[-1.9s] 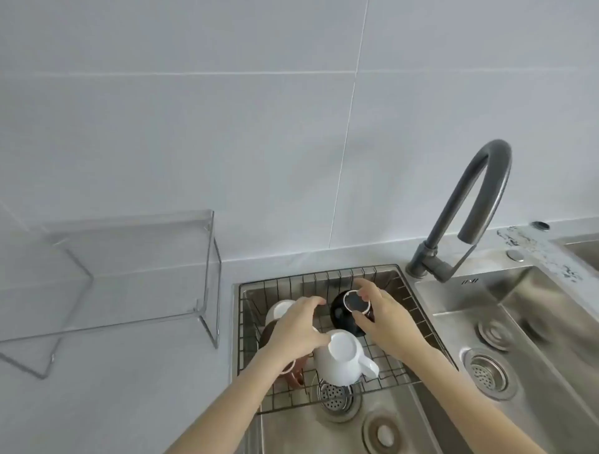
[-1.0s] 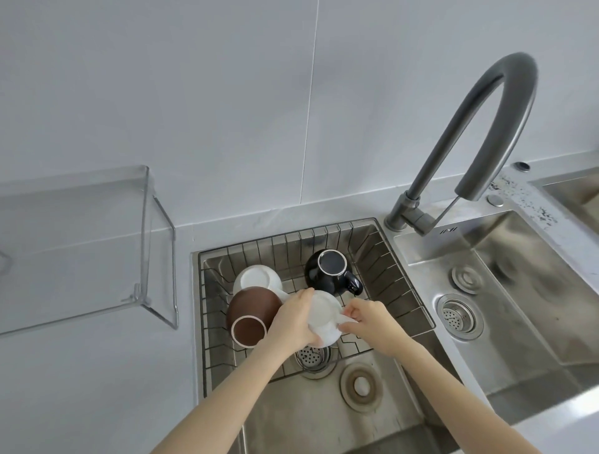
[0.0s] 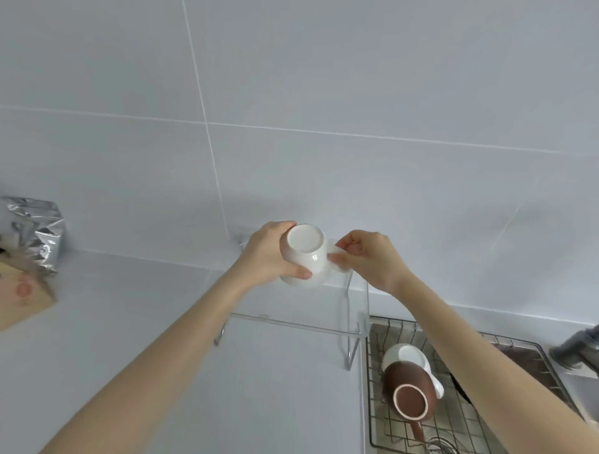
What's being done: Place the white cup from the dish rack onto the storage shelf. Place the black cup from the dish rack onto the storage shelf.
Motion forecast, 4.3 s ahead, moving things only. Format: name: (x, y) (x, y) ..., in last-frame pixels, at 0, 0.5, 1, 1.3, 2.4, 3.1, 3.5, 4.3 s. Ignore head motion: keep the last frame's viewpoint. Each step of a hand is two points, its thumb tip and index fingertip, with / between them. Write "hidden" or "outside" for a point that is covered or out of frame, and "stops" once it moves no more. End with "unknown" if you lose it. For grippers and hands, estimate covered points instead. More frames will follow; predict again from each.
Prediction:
white cup: (306, 254) (246, 240) (248, 244) (254, 246) stops
black cup: (461, 387) (461, 387) (461, 387) (461, 387) (483, 379) (484, 371) (458, 281) (324, 256)
left hand: (313, 277)/(301, 227) (247, 255)/(247, 234) (247, 257)/(250, 230) (277, 254)/(273, 210) (487, 396)/(476, 354) (491, 385)/(479, 347) (465, 298)/(453, 258) (335, 261)/(317, 237)
right hand: (331, 257)/(337, 255) (264, 243)/(270, 242) (264, 247)/(268, 245) (293, 244)/(300, 224) (513, 397)/(515, 386) (513, 383)/(512, 382) (489, 292)/(487, 292) (346, 248)/(343, 248)

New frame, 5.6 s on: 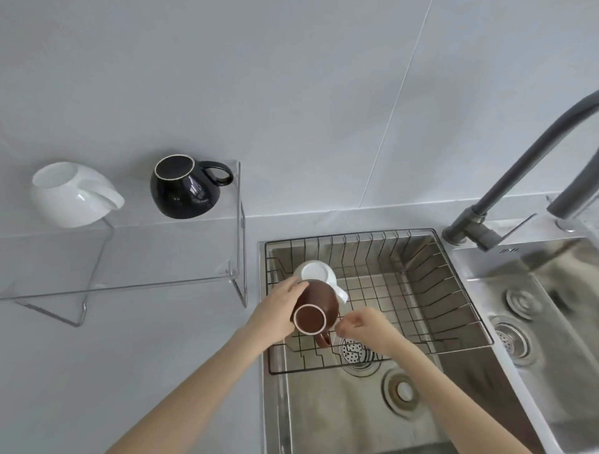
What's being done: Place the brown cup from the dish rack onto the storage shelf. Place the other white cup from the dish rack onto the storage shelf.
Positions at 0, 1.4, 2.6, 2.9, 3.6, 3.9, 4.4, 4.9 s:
brown cup: (314, 308) (292, 253) (58, 256) stops
white cup: (316, 275) (316, 275) (316, 275) (316, 275) (316, 275) (317, 282) (320, 286) (280, 220)
left hand: (295, 317)/(308, 277) (282, 282)/(285, 215) (29, 271)/(9, 224) (30, 271)/(10, 228) (294, 278)/(295, 233) (322, 300)/(314, 263) (324, 298)/(308, 258) (286, 242)/(264, 181)
right hand: (339, 334)/(335, 337) (310, 297)/(305, 304) (66, 260)/(54, 264) (69, 259)/(59, 262) (305, 235)/(295, 228) (341, 284)/(339, 279) (334, 294)/(341, 303) (301, 235)/(301, 243)

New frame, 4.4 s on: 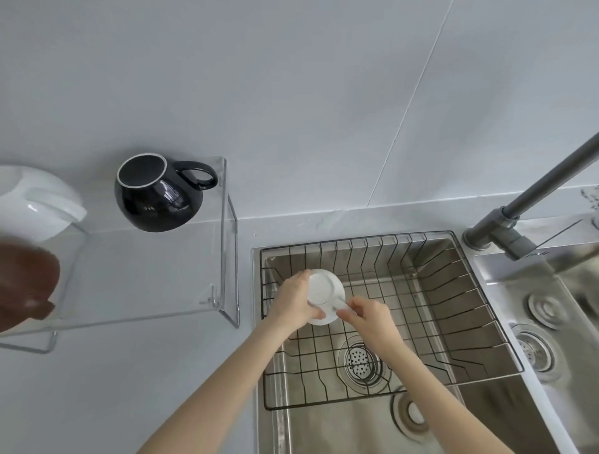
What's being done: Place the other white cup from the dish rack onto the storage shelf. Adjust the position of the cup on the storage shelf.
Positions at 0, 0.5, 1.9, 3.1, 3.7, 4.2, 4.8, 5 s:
black cup: (158, 193) (158, 193) (158, 193) (158, 193) (159, 194) (138, 193) (140, 194) (130, 195)
white cup: (323, 296) (264, 245) (119, 271) (127, 271) stops
left hand: (327, 316)/(309, 268) (278, 274)/(249, 193) (126, 287)/(95, 255) (135, 281)/(98, 266) (164, 204)/(119, 212) (132, 214)/(124, 188) (136, 209)/(128, 178) (100, 200)/(80, 153)
right hand: (339, 311)/(347, 321) (298, 264)/(297, 273) (148, 273)/(159, 267) (165, 274)/(169, 265) (206, 180)/(196, 182) (182, 196)/(180, 197) (182, 194)/(174, 191) (142, 182)/(143, 151)

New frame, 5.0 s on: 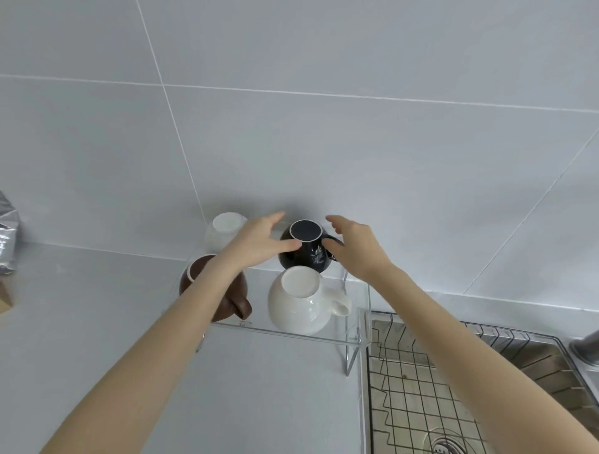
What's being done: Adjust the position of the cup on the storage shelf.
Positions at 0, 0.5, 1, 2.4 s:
left hand: (302, 246)/(288, 214) (203, 299)/(219, 259) (215, 291)/(214, 264) (227, 248)/(225, 222)
right hand: (328, 239)/(327, 219) (232, 297)/(242, 296) (245, 287)/(242, 283) (265, 234)/(258, 228)

